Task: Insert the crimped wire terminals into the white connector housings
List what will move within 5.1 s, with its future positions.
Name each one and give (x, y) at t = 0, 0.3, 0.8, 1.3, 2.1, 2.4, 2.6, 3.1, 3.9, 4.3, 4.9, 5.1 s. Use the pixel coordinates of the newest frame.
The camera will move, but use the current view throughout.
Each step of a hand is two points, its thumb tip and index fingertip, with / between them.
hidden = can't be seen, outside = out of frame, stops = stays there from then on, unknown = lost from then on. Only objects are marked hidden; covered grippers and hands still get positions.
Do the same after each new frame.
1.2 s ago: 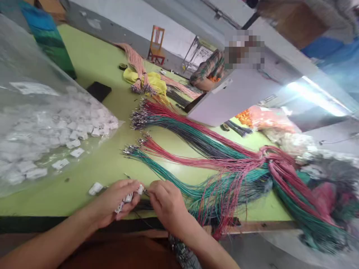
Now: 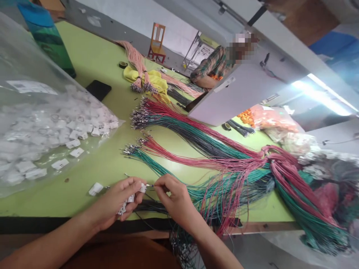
white connector housing: (130, 199) (129, 198) (130, 201) (131, 200) (116, 178) (134, 185) (133, 191) (137, 189) (137, 192) (139, 191) (140, 192) (141, 188)
white connector housing: (122, 209) (121, 208) (122, 211) (123, 211) (111, 198) (120, 204) (122, 209) (124, 211) stops
black crimped wire: hidden hidden hidden hidden hidden hidden (150, 192) (146, 191) (141, 192) (150, 195) (153, 195) (153, 196)
green crimped wire: hidden hidden hidden hidden hidden hidden hidden hidden hidden hidden (130, 207) (151, 182)
left hand: (142, 181)/(144, 186) (142, 180)/(143, 185) (145, 182)/(143, 191) (144, 182)/(143, 191) (122, 168)/(124, 170) (136, 174)/(139, 182) (137, 176)/(138, 191) (138, 179)/(141, 186) (140, 179)/(135, 194) (142, 180)/(139, 193) (148, 196)/(149, 193) (145, 185)/(146, 185)
right hand: (156, 185)/(153, 191) (157, 187)/(154, 194) (151, 189)/(150, 197) (153, 186)/(150, 192) (173, 211)/(171, 220) outside (153, 192)/(152, 198) (153, 190)/(149, 197) (145, 193)/(140, 197) (154, 181)/(151, 185) (145, 202)/(141, 207) (155, 183)/(153, 187)

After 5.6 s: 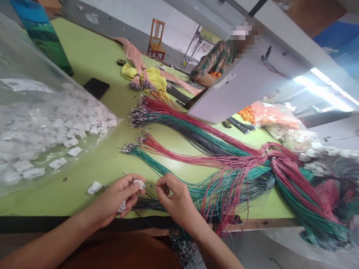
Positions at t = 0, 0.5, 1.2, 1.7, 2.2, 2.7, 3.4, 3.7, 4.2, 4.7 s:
white connector housing: (139, 185) (140, 185) (140, 188) (141, 186) (142, 188) (143, 187) (142, 186) (141, 187) (150, 192) hidden
white connector housing: (122, 207) (123, 206) (122, 209) (124, 209) (125, 211) (125, 210) (124, 209) (124, 210) (123, 211) (132, 177)
red crimped wire: hidden hidden hidden (170, 155) (149, 179) (153, 177) (153, 187) (152, 188) (158, 193) hidden
left hand: (144, 181)/(144, 182) (143, 181)/(144, 183) (147, 184)/(145, 188) (145, 182)/(145, 184) (146, 186)/(149, 184) (145, 184)/(148, 181) (145, 184)/(148, 182) (144, 184)/(147, 181) (143, 182)/(148, 183) (134, 175)/(135, 169)
right hand: (161, 186)/(157, 191) (161, 184)/(158, 191) (152, 187)/(150, 195) (175, 157)/(173, 162) (160, 180)/(155, 184) (159, 177)/(154, 178) (161, 187)/(159, 192) (160, 188)/(157, 195) (164, 194)/(163, 200) (158, 202)/(156, 211)

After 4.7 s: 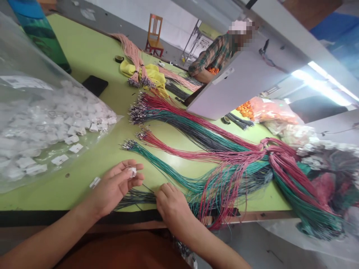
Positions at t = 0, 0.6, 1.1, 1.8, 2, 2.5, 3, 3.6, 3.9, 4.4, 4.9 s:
white connector housing: (132, 172) (134, 174) (142, 180) stops
black crimped wire: hidden hidden (154, 180) (150, 184) (148, 184) (156, 184) (159, 187) (153, 184) (152, 184) (151, 185) (153, 187)
green crimped wire: hidden hidden hidden hidden hidden (163, 167) (178, 169) (152, 172) (153, 177) (152, 180) (148, 181)
left hand: (134, 170)/(135, 164) (138, 175)/(139, 165) (142, 178)/(143, 177) (145, 181)/(145, 178) (145, 181)/(145, 179) (146, 180)/(146, 179) (146, 182)/(147, 181) (145, 181)/(147, 180) (144, 179)/(145, 177) (144, 179)/(144, 177) (145, 181)/(145, 178)
right hand: (158, 196)/(156, 204) (163, 268)/outside (160, 181)/(156, 183) (154, 184)/(151, 191) (152, 184)/(148, 189) (164, 168)/(161, 171) (181, 169)/(181, 172) (153, 176)/(153, 179) (157, 177)/(154, 181) (160, 179)/(156, 185) (151, 182)/(148, 190)

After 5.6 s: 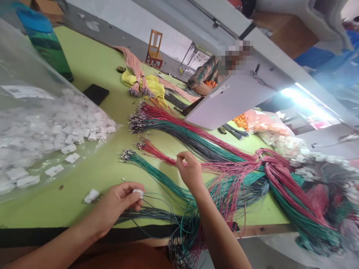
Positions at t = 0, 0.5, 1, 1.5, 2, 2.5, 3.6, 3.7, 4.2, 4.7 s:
white connector housing: (138, 194) (137, 195) (137, 195) (138, 196) (149, 207) hidden hidden hidden hidden hidden
handful of white connector housings: hidden hidden hidden hidden hidden hidden (90, 223) (98, 237) (132, 197) (135, 202)
bundle of black wires: (150, 214) (150, 214) (150, 214) (150, 214) (150, 214) (150, 214) (141, 214) (141, 214) (139, 188) (138, 188)
red crimped wire: (175, 159) (151, 191) (149, 194) (144, 196) hidden hidden hidden hidden hidden hidden
left hand: (142, 191)/(142, 190) (141, 193)/(141, 190) (142, 193)/(141, 190) (144, 196)/(142, 193) (145, 196)/(144, 193) (70, 160)/(71, 156) (110, 194)/(114, 200) (122, 208)/(125, 210) (141, 194)/(145, 186) (143, 200)/(145, 196)
right hand: (180, 158)/(177, 159) (156, 191)/(153, 195) (158, 193)/(155, 200) (149, 195)/(147, 203) (168, 218)/(167, 229) (179, 252)/(176, 251) (163, 208)/(160, 209) (155, 214)/(155, 208) (155, 191)/(156, 193) (159, 191)/(159, 196)

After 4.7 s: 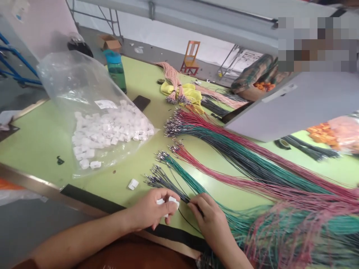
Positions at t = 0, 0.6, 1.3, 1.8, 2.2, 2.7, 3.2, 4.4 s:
handful of white connector housings: (168, 203) (169, 210) (161, 203) stops
black crimped wire: hidden (198, 203) (182, 195) (181, 197) (177, 196) (177, 199) (187, 207) (183, 214)
green crimped wire: hidden hidden hidden hidden hidden hidden (201, 188) (185, 202)
left hand: (177, 203)/(178, 201) (178, 212)/(181, 208) (174, 187)/(174, 190) (173, 188)/(174, 191) (175, 192)/(175, 193) (175, 194)/(174, 194) (175, 196)/(175, 198) (175, 193)/(174, 194)
right hand: (193, 200)/(192, 206) (203, 203)/(203, 212) (189, 197)/(186, 202) (188, 199)/(185, 207) (182, 197)/(180, 208) (183, 196)/(181, 205) (203, 190)/(200, 192) (190, 201)/(190, 211)

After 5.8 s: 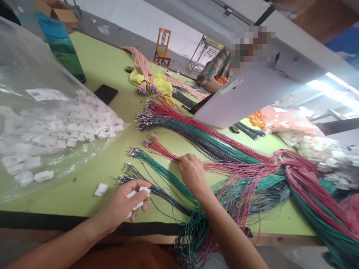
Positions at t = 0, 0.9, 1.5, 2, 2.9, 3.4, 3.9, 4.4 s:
handful of white connector housings: (137, 200) (134, 203) (135, 203) (135, 203) (132, 214) (134, 220) (129, 212) (131, 210)
red crimped wire: (178, 159) (155, 191) (151, 192) (152, 192) hidden hidden hidden hidden
black crimped wire: hidden hidden hidden hidden (166, 195) (149, 203) (152, 191) (150, 195)
left hand: (148, 189)/(148, 188) (147, 189)/(148, 188) (147, 191)/(148, 189) (148, 191)/(149, 190) (148, 193)/(146, 203) (152, 202)/(149, 213) (141, 180)/(145, 194) (141, 181)/(146, 189)
right hand: (181, 161)/(178, 164) (162, 190)/(159, 196) (156, 191)/(155, 199) (156, 192)/(154, 200) (171, 191)/(168, 197) (152, 202)/(152, 204) (158, 192)/(153, 192) (156, 193)/(153, 203)

